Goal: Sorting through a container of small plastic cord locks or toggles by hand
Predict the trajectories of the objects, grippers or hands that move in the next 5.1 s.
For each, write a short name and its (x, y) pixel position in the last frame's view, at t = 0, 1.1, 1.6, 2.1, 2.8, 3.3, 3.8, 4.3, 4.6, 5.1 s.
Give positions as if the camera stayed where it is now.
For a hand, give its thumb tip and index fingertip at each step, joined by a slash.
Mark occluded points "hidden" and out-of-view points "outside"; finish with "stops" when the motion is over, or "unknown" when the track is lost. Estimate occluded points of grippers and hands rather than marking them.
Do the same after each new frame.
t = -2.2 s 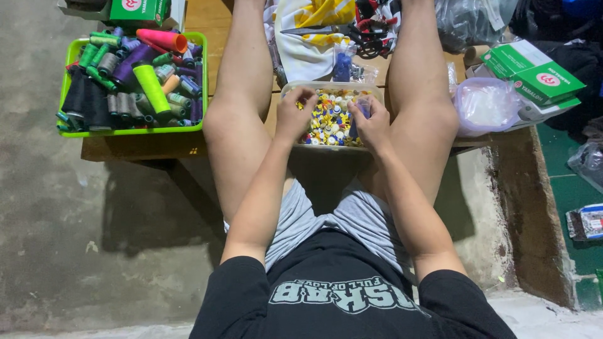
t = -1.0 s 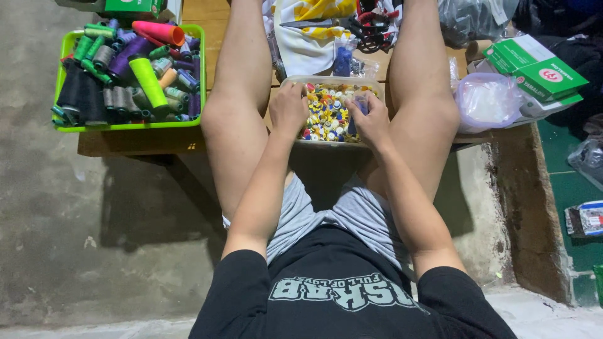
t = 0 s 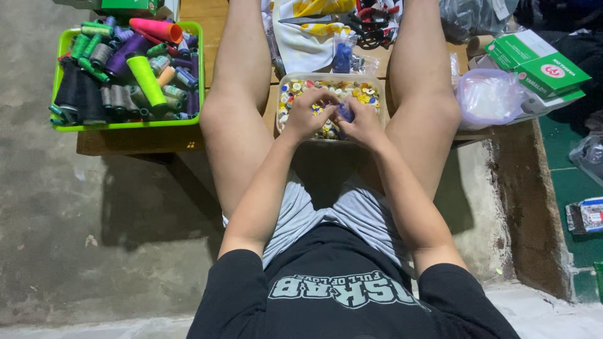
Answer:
small clear plastic bag of blue pieces: (345, 111) (362, 106) (380, 106) (368, 106) (371, 105) (384, 99) (378, 104) (355, 108) stops
left hand: (336, 107)/(339, 100) (340, 102)/(344, 90) (349, 130)/(362, 112) (343, 121)/(350, 110) (313, 95)/(323, 86) (342, 106)/(344, 96) (338, 112)/(339, 105) (343, 93)/(341, 86) (352, 104)/(353, 101) (358, 114)/(353, 109)
right hand: (335, 119)/(343, 110) (344, 101)/(354, 104) (365, 97)/(373, 100) (355, 101)/(367, 105) (356, 99)/(363, 103) (374, 89)/(376, 99) (364, 95)/(370, 104) (345, 106)/(354, 105) (348, 113)/(352, 105) (348, 118)/(353, 109)

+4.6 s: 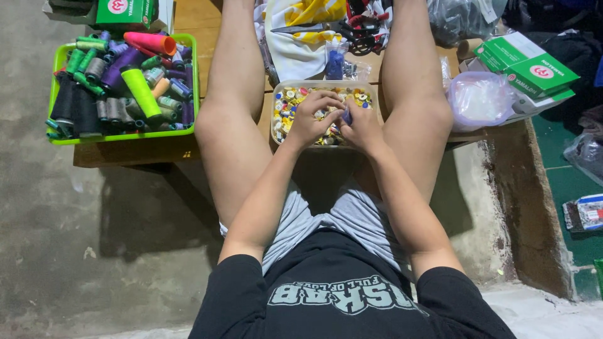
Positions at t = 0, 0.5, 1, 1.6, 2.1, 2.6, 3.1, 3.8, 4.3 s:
small clear plastic bag of blue pieces: (346, 115) (345, 113) (349, 113) (370, 103) (373, 103) (370, 103) (369, 102) stops
left hand: (343, 110)/(344, 107) (350, 120)/(345, 115) (348, 116)/(346, 106) (324, 96)/(323, 92) (325, 118)/(329, 113) (315, 109)/(324, 105) (326, 119)/(325, 116) (323, 107)/(323, 102) (322, 112)/(320, 106)
right hand: (341, 119)/(344, 110) (341, 124)/(346, 114) (344, 115)/(348, 111) (360, 94)/(360, 104) (365, 91)/(364, 103) (362, 92)/(361, 105) (360, 93)/(360, 105) (351, 94)/(355, 106) (353, 96)/(357, 103)

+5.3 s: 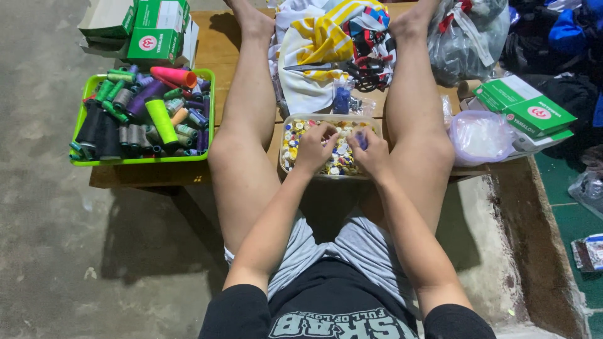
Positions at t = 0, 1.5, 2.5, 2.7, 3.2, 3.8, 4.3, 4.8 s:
small clear plastic bag of blue pieces: (361, 140) (349, 144) (347, 146) (349, 147) (363, 138) (353, 142) (347, 145) (353, 143)
left hand: (342, 134)/(338, 134) (352, 145)/(347, 139) (352, 147)/(345, 141) (354, 148)/(348, 140) (326, 145)/(323, 137) (338, 130)/(342, 124) (337, 142)/(338, 135) (318, 141)/(316, 141)
right hand: (346, 138)/(357, 139) (349, 153)/(351, 144) (351, 156)/(351, 144) (347, 154)/(350, 143) (344, 136)/(359, 132) (340, 146)/(345, 132) (343, 153)/(342, 134) (344, 144)/(343, 134)

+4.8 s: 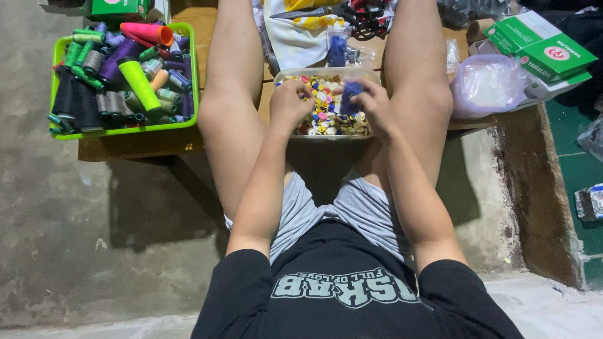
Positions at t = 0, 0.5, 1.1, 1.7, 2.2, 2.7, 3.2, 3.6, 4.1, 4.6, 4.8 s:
small clear plastic bag of blue pieces: (351, 97) (348, 103) (350, 111) (348, 108) (349, 108) (349, 107) (347, 107) (346, 107) (345, 107) (350, 105) (349, 103)
left hand: (313, 98)/(311, 97) (345, 100)/(346, 82) (346, 113)/(345, 100) (350, 118)/(347, 101) (353, 118)/(351, 99) (353, 115)/(350, 101) (353, 117)/(348, 108) (352, 116)/(348, 106) (350, 112)/(348, 103) (347, 106)/(346, 101) (345, 105)/(343, 96)
right hand: (341, 99)/(339, 87) (349, 99)/(340, 91) (350, 100)/(337, 89) (356, 88)/(348, 87) (352, 86)/(345, 87) (351, 84)/(346, 87) (348, 85)/(344, 91) (346, 85)/(343, 92) (345, 86)/(342, 92) (351, 81)/(346, 89) (347, 84)/(345, 92)

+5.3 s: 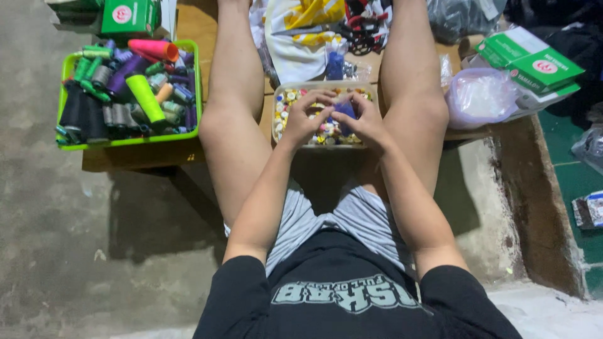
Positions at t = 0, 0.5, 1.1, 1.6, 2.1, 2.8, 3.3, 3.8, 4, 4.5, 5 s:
small clear plastic bag of blue pieces: (344, 108) (345, 110) (344, 112) (366, 102) (366, 103) (353, 115) (329, 116) (348, 118) (354, 110) (357, 105) (354, 111)
left hand: (334, 109)/(336, 101) (336, 109)/(338, 102) (338, 107)/(340, 104) (309, 102)/(309, 97) (332, 127)/(338, 116) (312, 119)/(302, 109) (315, 114)/(304, 107) (318, 114)/(305, 109) (326, 117)/(319, 113) (310, 106)/(316, 95) (322, 120)/(313, 98)
right hand: (332, 113)/(339, 102) (331, 117)/(339, 108) (336, 117)/(341, 111) (354, 92)/(353, 97) (352, 93)/(358, 100) (343, 118)/(350, 119) (323, 124)/(330, 112) (336, 119)/(340, 111) (344, 107)/(350, 100) (343, 102)/(352, 102) (338, 110)/(345, 106)

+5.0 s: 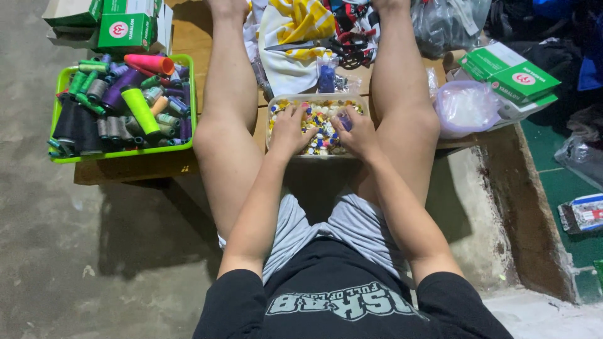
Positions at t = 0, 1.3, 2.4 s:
left hand: (315, 130)/(305, 109) (324, 131)/(325, 117) (285, 115)/(284, 102)

